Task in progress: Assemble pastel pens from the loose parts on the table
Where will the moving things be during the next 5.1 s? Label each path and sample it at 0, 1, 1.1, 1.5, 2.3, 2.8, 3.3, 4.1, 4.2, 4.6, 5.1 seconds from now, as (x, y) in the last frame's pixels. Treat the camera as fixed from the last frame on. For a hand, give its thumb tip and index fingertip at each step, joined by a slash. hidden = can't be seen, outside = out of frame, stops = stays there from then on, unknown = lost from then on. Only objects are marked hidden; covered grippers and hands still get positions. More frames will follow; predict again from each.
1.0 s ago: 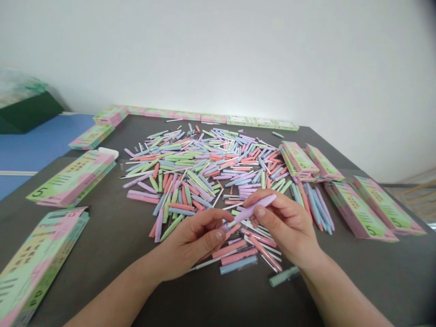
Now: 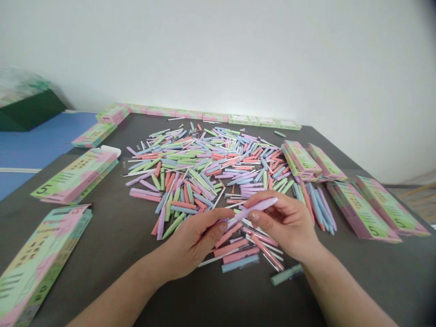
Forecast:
purple tapered pen front barrel: (255, 209) (293, 226) (301, 230) (301, 234) (305, 191) (305, 192) (307, 194) (257, 211) (257, 211) (256, 215) (253, 217)
white pen ink refill: hidden (231, 205) (231, 204) (232, 206) (236, 208) (239, 217) (240, 219) hidden hidden hidden hidden
left hand: (226, 226)/(234, 221) (218, 216)/(226, 221) (218, 217)/(227, 220) (219, 218)/(228, 222) (217, 221)/(228, 224) (223, 226)/(230, 227) (224, 227)/(230, 230) (225, 227)/(233, 223) (225, 228)/(232, 220) (225, 231)/(228, 222) (224, 228)/(226, 220)
right hand: (247, 215)/(247, 209) (286, 211)/(272, 220) (290, 212)/(273, 221) (287, 204)/(266, 224) (316, 190)/(308, 188) (310, 196)/(308, 173) (309, 198)/(309, 173) (259, 218)/(259, 203) (256, 218)/(256, 206) (251, 222)/(254, 216) (246, 223)/(250, 219)

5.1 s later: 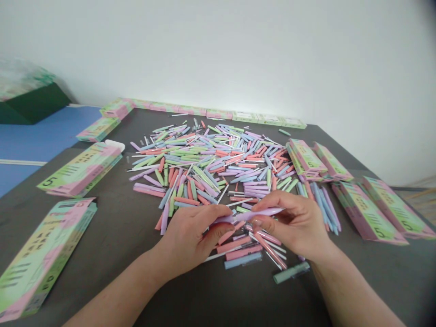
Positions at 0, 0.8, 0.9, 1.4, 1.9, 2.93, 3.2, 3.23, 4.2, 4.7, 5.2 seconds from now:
purple tapered pen front barrel: (259, 214) (260, 214) (260, 215) (239, 221) (239, 220) (239, 217) (236, 220) (236, 220) (249, 219) (250, 209) (248, 217)
purple pen rear barrel with clear clip: (223, 220) (227, 215) (227, 216) (220, 222) (224, 223) (215, 215) (211, 217) (212, 217) (209, 203) stops
left hand: (228, 225)/(231, 216) (225, 221)/(229, 213) (224, 221)/(230, 214) (224, 224)/(223, 220) (225, 227)/(225, 221) (202, 214)/(230, 212) (202, 213)/(225, 218) (203, 213)/(225, 218) (204, 199)/(208, 197) (201, 195)/(205, 194) (201, 197)/(207, 198)
right hand: (251, 220)/(255, 216) (251, 220)/(256, 217) (251, 220)/(254, 218) (248, 226)/(240, 228) (230, 231)/(228, 226) (243, 218)/(233, 227) (239, 223)/(230, 230) (239, 223)/(229, 230) (244, 224)/(239, 218) (250, 215)/(242, 207) (244, 223)/(237, 215)

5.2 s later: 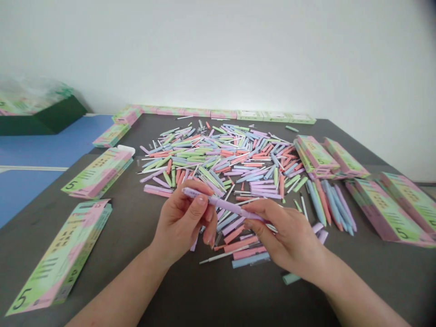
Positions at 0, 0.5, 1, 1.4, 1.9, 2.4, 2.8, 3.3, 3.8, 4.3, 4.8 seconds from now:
purple tapered pen front barrel: (254, 216) (254, 218) (263, 207) (263, 210) (263, 210) (271, 202) (270, 205) (268, 211) (265, 216) (257, 216) (273, 200)
white pen ink refill: hidden hidden hidden hidden hidden (257, 199) (263, 191) (273, 199) (253, 209) (246, 210) (266, 189)
purple pen rear barrel with clear clip: (212, 200) (212, 201) (214, 202) (221, 207) (217, 202) (209, 195) (217, 199) (228, 211) (223, 211) (229, 212) (215, 198)
left hand: (206, 197)/(212, 197) (207, 200)/(212, 199) (214, 206)/(212, 199) (222, 212)/(226, 206) (222, 208)/(219, 199) (213, 196)/(208, 194) (219, 202)/(216, 198) (224, 213)/(225, 208) (236, 217)/(231, 214) (237, 218)/(238, 213) (222, 201)/(217, 188)
right hand: (250, 222)/(243, 214) (249, 223)/(244, 216) (260, 214)/(252, 205) (259, 217)/(249, 207) (257, 213)/(251, 206) (271, 203)/(265, 209) (265, 204)/(266, 212) (262, 215)/(256, 216) (239, 219)/(236, 223) (236, 220)/(235, 224) (254, 199)/(248, 199)

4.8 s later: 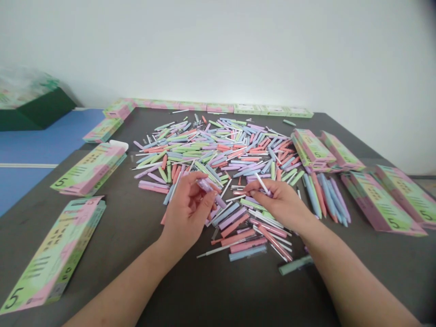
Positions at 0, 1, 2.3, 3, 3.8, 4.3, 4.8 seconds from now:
purple tapered pen front barrel: (269, 193) (265, 217) hidden hidden hidden hidden (268, 205)
white pen ink refill: (262, 183) (263, 206) (253, 200) (250, 195) (249, 189) (258, 189) (271, 191)
purple pen rear barrel with clear clip: (211, 193) (221, 207) (217, 182) (220, 185) (221, 184) (220, 182) (213, 200)
left hand: (218, 196)/(213, 182) (210, 192)/(218, 192) (207, 187)/(210, 181) (217, 189)/(217, 191) (218, 190)/(218, 194) (220, 191)/(220, 195) (232, 206)/(231, 203)
right hand: (251, 193)/(244, 193) (237, 221)/(238, 221) (254, 206)/(252, 207) (252, 200)/(251, 202) (252, 193)/(243, 187) (247, 201)/(239, 193) (242, 201)/(238, 205)

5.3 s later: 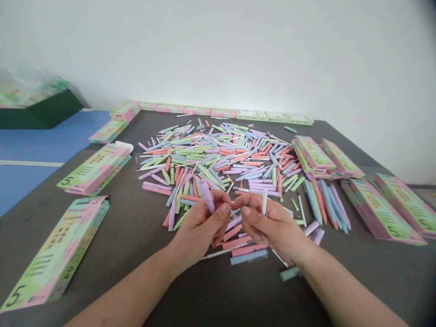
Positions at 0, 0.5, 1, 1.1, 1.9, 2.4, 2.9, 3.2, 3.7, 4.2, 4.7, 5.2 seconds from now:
purple tapered pen front barrel: (271, 211) (271, 215) (273, 217) (271, 219) (266, 224) (267, 224) (264, 226) (261, 224) (264, 219) (293, 212) (289, 215) (278, 219)
white pen ink refill: (264, 202) (278, 199) (282, 203) (280, 204) (269, 210) (271, 211) (264, 213) (256, 212) (263, 206) (305, 196) (295, 204) (276, 211)
purple pen rear barrel with clear clip: (207, 196) (201, 192) (200, 193) (200, 193) (199, 193) (200, 194) (208, 200) (209, 202) (212, 204) (230, 200) (230, 204) (228, 207)
small white pen click plunger: (242, 204) (245, 206) (246, 207) (244, 206) (239, 210) (239, 210) (240, 214) (236, 215) (234, 210) (252, 200) (247, 205) hidden
left hand: (233, 206)/(232, 210) (229, 200)/(228, 202) (229, 203)/(229, 203) (229, 204)/(229, 204) (227, 202)/(227, 201) (227, 204)/(228, 203) (233, 206)/(232, 209) (233, 208)/(231, 212) (235, 209)/(233, 210) (221, 197)/(223, 216) (225, 202)/(223, 213) (226, 206)/(227, 207)
right hand: (242, 209)/(236, 212) (250, 207)/(242, 199) (248, 210)/(241, 206) (249, 210)/(243, 205) (246, 214)/(244, 217) (246, 216)/(246, 218) (241, 225)/(242, 218) (236, 223)/(237, 220) (235, 214)/(233, 221) (256, 206)/(250, 201) (255, 208)/(247, 205) (247, 212)/(235, 204)

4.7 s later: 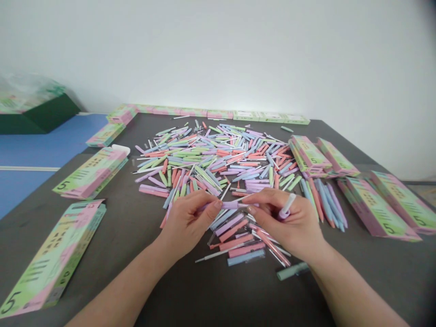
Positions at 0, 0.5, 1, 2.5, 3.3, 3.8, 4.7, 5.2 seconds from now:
purple tapered pen front barrel: (283, 214) (273, 219) (272, 218) hidden (256, 211) (247, 209) (259, 213) (261, 211)
white pen ink refill: (289, 203) (271, 211) (273, 204) (247, 209) hidden hidden hidden hidden
left hand: (221, 203)/(220, 214) (222, 207)/(223, 209) (223, 210)/(223, 210) (222, 208)/(221, 208) (225, 211)/(225, 210) (225, 209)/(225, 209) (228, 215)/(230, 211) (226, 212)/(227, 206)
right hand: (250, 209)/(242, 206) (242, 212)/(231, 205) (242, 211)/(233, 210) (261, 218)/(238, 203) (255, 215)/(249, 208) (255, 215)/(240, 203) (251, 216)/(245, 211) (248, 215)/(243, 210)

